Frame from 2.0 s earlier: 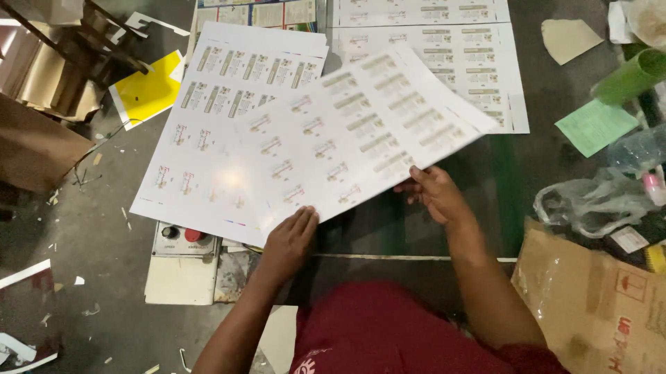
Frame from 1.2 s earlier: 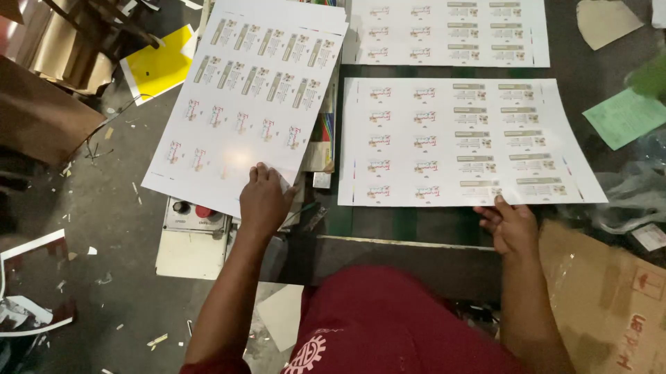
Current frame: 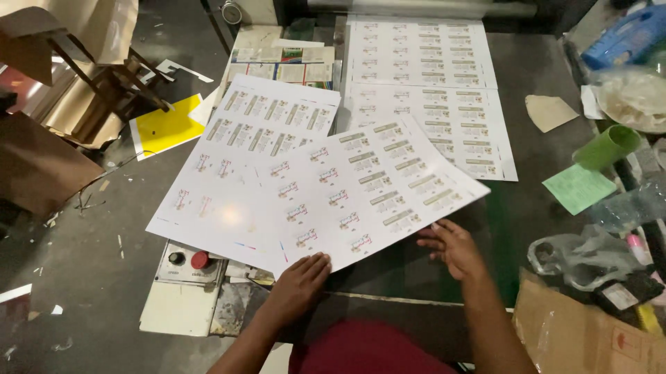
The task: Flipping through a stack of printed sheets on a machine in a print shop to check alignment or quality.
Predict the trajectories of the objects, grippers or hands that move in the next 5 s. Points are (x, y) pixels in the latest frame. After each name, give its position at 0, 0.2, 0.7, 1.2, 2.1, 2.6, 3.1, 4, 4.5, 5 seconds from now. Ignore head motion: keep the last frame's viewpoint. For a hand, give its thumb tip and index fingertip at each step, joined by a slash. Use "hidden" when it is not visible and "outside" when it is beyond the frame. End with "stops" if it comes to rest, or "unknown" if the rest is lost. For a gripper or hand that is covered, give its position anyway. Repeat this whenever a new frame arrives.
printed white sheet: (359, 192) (384, 202) (448, 199) (441, 166) (441, 109) (441, 109) (441, 109) hidden hidden hidden
printed white sheet: (234, 161) (234, 161) (234, 161) (269, 156) (411, 193) (449, 198) (444, 110) stops
printed white sheet: hidden hidden hidden hidden (266, 155) (266, 155) (265, 155) (366, 195) (451, 200) (440, 166)
left hand: (319, 285)/(328, 264) (335, 285)/(339, 265) (298, 235)/(273, 214) (279, 230)/(277, 233) (320, 257)/(317, 240) (295, 239)/(282, 227) (281, 242)/(282, 237) (324, 299)/(342, 277) (305, 231)/(283, 212) (286, 230)/(282, 234)
right hand: (437, 226)/(428, 223) (449, 237)/(444, 233) (495, 258)/(494, 254) (483, 214)/(477, 213) (456, 240)/(452, 235) (474, 255)/(472, 251) (461, 226)/(456, 225) (437, 225)/(431, 224) (490, 254)/(488, 250) (468, 213)/(462, 209)

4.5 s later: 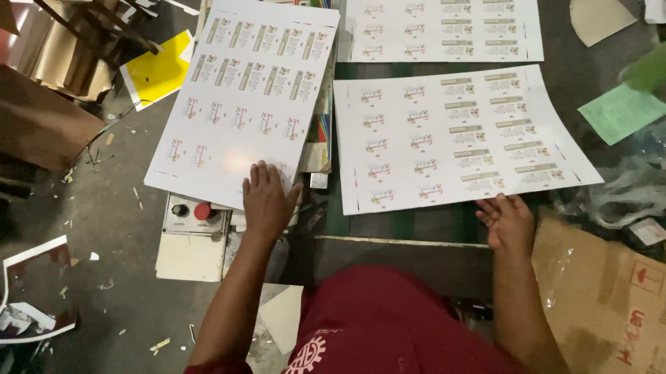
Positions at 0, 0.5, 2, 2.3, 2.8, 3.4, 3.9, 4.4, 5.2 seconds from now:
printed white sheet: (458, 140) (447, 101) (440, 24) (440, 24) hidden hidden hidden hidden hidden
printed white sheet: (245, 104) (246, 112) (451, 121) (449, 102) (457, 46) (457, 46) (457, 46) (457, 46) hidden
printed white sheet: hidden hidden (245, 105) (246, 107) (347, 122) (338, 130) (338, 126) (341, 118) (448, 26)
left hand: (299, 187)/(273, 168) (278, 187)/(275, 192) (285, 193)/(269, 184) (269, 190)/(270, 183) (306, 238)/(316, 215) (327, 224)/(300, 185) (321, 224)/(292, 190) (317, 222)/(293, 189) (299, 185)/(282, 174)
right hand: (499, 196)/(498, 191) (477, 153)/(471, 149) (472, 168)/(472, 164) (475, 153)/(468, 155) (416, 155)/(405, 155) (419, 175)/(414, 178) (419, 146)/(412, 150) (412, 142)/(407, 145) (470, 97)/(469, 92)

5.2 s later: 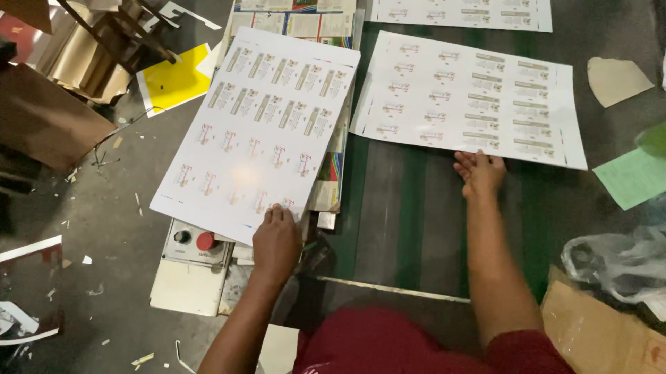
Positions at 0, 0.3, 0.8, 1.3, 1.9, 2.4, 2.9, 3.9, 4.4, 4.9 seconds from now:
printed white sheet: (468, 99) (459, 63) outside outside outside outside hidden hidden hidden hidden
printed white sheet: (260, 133) (260, 133) (261, 114) (385, 120) (463, 71) (452, 12) (452, 12) (452, 12) hidden hidden
printed white sheet: hidden hidden hidden (250, 123) (250, 123) (290, 111) (413, 139) (449, 81) (557, 45) (557, 45)
printed white sheet: hidden hidden hidden hidden hidden hidden (238, 137) (250, 146) (377, 151) (470, 155)
left hand: (300, 225)/(285, 210) (304, 225)/(278, 204) (301, 228)/(299, 204) (336, 232)/(327, 209) (293, 225)/(280, 217) (303, 240)/(301, 217) (314, 232)/(303, 211) (273, 244)/(274, 234) (319, 259)/(331, 237) unknown
right hand: (482, 150)/(482, 145) (478, 118)/(475, 114) (418, 122)/(414, 120) (438, 171)/(434, 167) (475, 128)/(474, 125) (431, 139)/(426, 135) (461, 182)/(456, 179) (468, 133)/(461, 135) (425, 185)/(417, 178) (499, 208)/(493, 202)

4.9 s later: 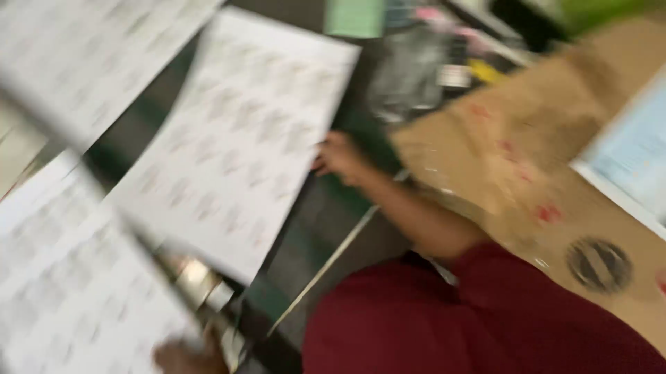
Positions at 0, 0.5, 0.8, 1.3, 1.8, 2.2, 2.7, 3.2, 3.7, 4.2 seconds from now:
printed white sheet: (239, 145) (231, 128) (195, 95) (127, 78) (127, 78) (127, 78) (127, 78) hidden hidden hidden
printed white sheet: (73, 286) (34, 363) outside (24, 340) (183, 214) (125, 207) outside stops
printed white sheet: hidden hidden hidden outside outside outside outside (88, 307) (235, 163) (181, 129)
right hand: (311, 145)/(305, 145) (295, 137)/(290, 135) (254, 107)/(249, 108) (222, 208)/(213, 212) (315, 153)/(311, 153) (284, 139)/(279, 139) (245, 129)/(246, 137) (254, 171)/(256, 175) (320, 139)/(317, 137) (262, 109)/(262, 109)

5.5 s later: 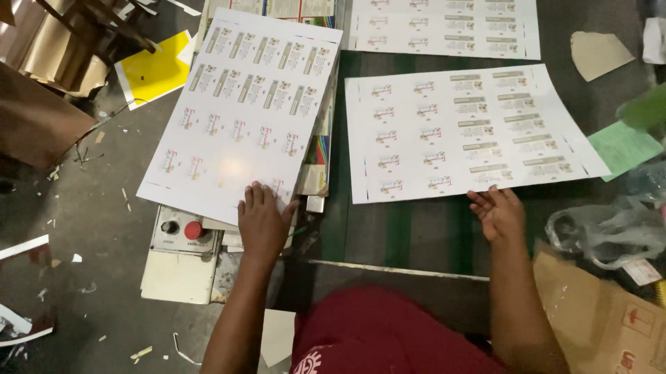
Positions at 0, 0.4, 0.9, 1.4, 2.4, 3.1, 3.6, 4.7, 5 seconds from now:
printed white sheet: (466, 133) (450, 90) (434, 39) (434, 39) (434, 39) hidden hidden hidden hidden
printed white sheet: (241, 116) (241, 116) (242, 117) (372, 140) (445, 86) (458, 41) (458, 41) (458, 41) hidden
printed white sheet: hidden hidden hidden (221, 122) (245, 126) (320, 127) (447, 142) (479, 44) (479, 44)
printed white sheet: hidden hidden hidden hidden hidden (218, 127) (218, 127) (336, 121) (379, 143)
left hand: (292, 202)/(265, 188) (286, 208)/(275, 207) (280, 215)/(280, 201) (323, 245)/(324, 223) (284, 214)/(263, 199) (317, 245)/(320, 228) (291, 207)/(277, 192) (314, 237)/(317, 219) (330, 244)/(329, 226)
right hand: (490, 186)/(486, 181) (464, 149)/(458, 149) (440, 148)/(435, 147) (432, 162)/(427, 162) (475, 137)/(467, 138) (387, 157)/(377, 158) (479, 185)/(473, 182) (412, 159)/(403, 156) (424, 169)/(417, 170)

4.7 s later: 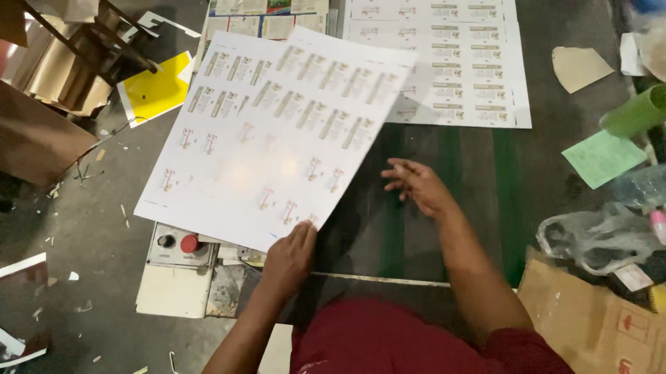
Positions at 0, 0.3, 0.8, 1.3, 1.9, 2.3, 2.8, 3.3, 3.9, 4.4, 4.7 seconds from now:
printed white sheet: (307, 135) (354, 154) (438, 140) (431, 104) (425, 52) (425, 52) (425, 52) (425, 52) hidden hidden hidden
printed white sheet: (198, 135) (198, 135) (198, 135) (231, 134) (337, 153) (421, 150) (435, 132) (410, 78) stops
printed white sheet: hidden hidden hidden hidden (220, 134) (220, 134) (240, 130) (246, 136) (363, 153) (443, 150) (439, 127)
left hand: (307, 246)/(309, 227) (323, 252)/(321, 234) (288, 216)/(256, 200) (264, 222)/(264, 224) (310, 249)/(317, 231) (288, 219)/(266, 202) (271, 215)/(269, 223) (285, 233)/(285, 226) (324, 255)/(318, 233) (283, 217)/(265, 208) (267, 217)/(266, 223)
right hand: (401, 166)/(393, 164) (414, 175)/(407, 177) (471, 188)/(469, 183) (453, 149)/(446, 150) (417, 166)/(408, 168) (471, 197)/(465, 193) (466, 183)/(460, 182) (438, 172)/(431, 171) (432, 184)/(424, 182) (477, 203)/(473, 201) (458, 178)/(452, 179)

